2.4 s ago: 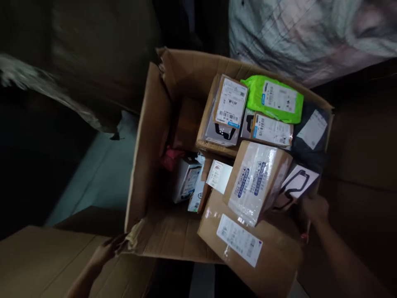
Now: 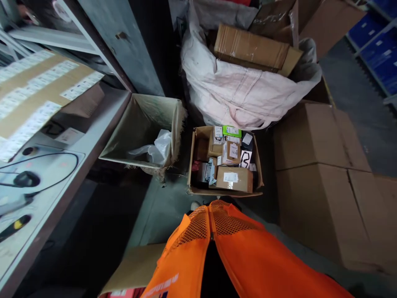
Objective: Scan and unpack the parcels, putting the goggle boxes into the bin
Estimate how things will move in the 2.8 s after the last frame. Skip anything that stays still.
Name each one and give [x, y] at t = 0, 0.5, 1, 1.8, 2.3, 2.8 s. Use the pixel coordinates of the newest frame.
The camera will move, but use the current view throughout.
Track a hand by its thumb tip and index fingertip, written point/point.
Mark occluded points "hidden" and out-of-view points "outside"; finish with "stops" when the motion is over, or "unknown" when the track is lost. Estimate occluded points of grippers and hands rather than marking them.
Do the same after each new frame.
bunch of parcels with a green mailer: [228, 135] [228, 135] [227, 138] [224, 132] [212, 141] [59, 242]
dark gray plastic mailer: [247, 141] [247, 141] [247, 142] [244, 136] [209, 153] [128, 191]

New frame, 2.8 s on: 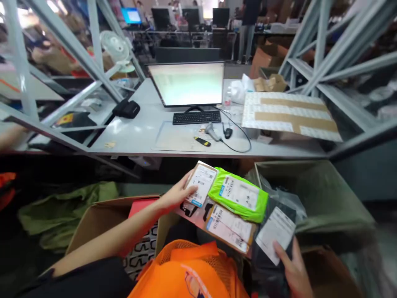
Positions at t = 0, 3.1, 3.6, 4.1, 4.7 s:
bunch of parcels with a green mailer: [226, 203] [156, 131] stops
dark gray plastic mailer: [274, 242] [176, 135] stops
small brown labeled cardboard box: hidden [151, 167] [138, 126] [134, 123] [134, 123]
silver and white goggle box: hidden [203, 171] [163, 124] [157, 124] [160, 127]
left hand: [200, 184]/[198, 166] [141, 162]/[152, 168] [133, 120]/[133, 123] [163, 126]/[156, 118] [163, 121]/[149, 115]
right hand: [274, 239]/[279, 222] [199, 164]/[215, 151] [155, 124]/[170, 119] [209, 136]/[212, 135] [209, 135]/[214, 129]

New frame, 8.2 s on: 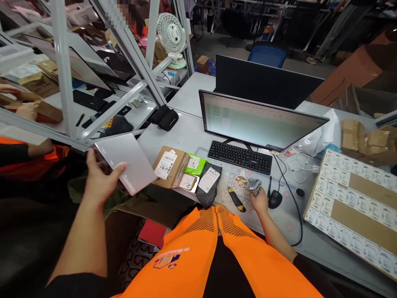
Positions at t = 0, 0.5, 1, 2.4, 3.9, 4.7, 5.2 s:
dark gray plastic mailer: [208, 184] [208, 184] [208, 184] [218, 180] [218, 185] [227, 185] [226, 186]
silver and white goggle box: [126, 162] [135, 152] stops
gray handheld barcode scanner: [256, 188] [252, 188] [244, 186] [240, 182] [255, 190] stops
left hand: [131, 165]/[95, 148] [145, 153]/[133, 144] [136, 155]/[135, 146] [216, 195]/[209, 176] [216, 184]/[215, 180] [229, 191]/[230, 183] [226, 189]/[227, 188]
right hand: [250, 192]/[258, 188] [248, 187]/[256, 183] [242, 173]/[249, 167] [241, 192]/[242, 186] unknown

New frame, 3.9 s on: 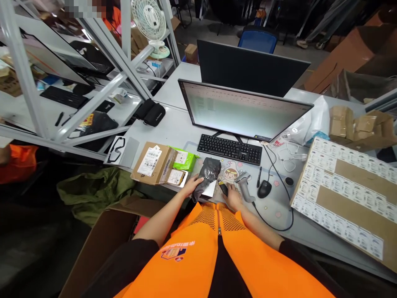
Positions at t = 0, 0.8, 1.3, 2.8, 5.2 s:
dark gray plastic mailer: [207, 178] [216, 178] [215, 179] [213, 188] hidden
silver and white goggle box: hidden hidden hidden [212, 195] [217, 185]
left hand: [205, 178]/[205, 173] [219, 184]/[219, 176] [216, 181]/[217, 181] [206, 169]/[205, 174] [198, 179]/[207, 183]

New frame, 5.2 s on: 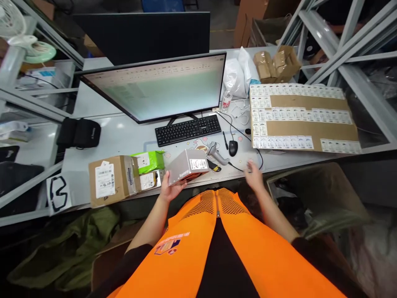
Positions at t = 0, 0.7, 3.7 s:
small brown labeled cardboard box: [112, 180] [112, 180] [168, 165]
silver and white goggle box: [187, 166] [181, 176] [55, 189]
left hand: [169, 171]/[180, 170] [164, 187]/[174, 183] [175, 184]/[153, 164]

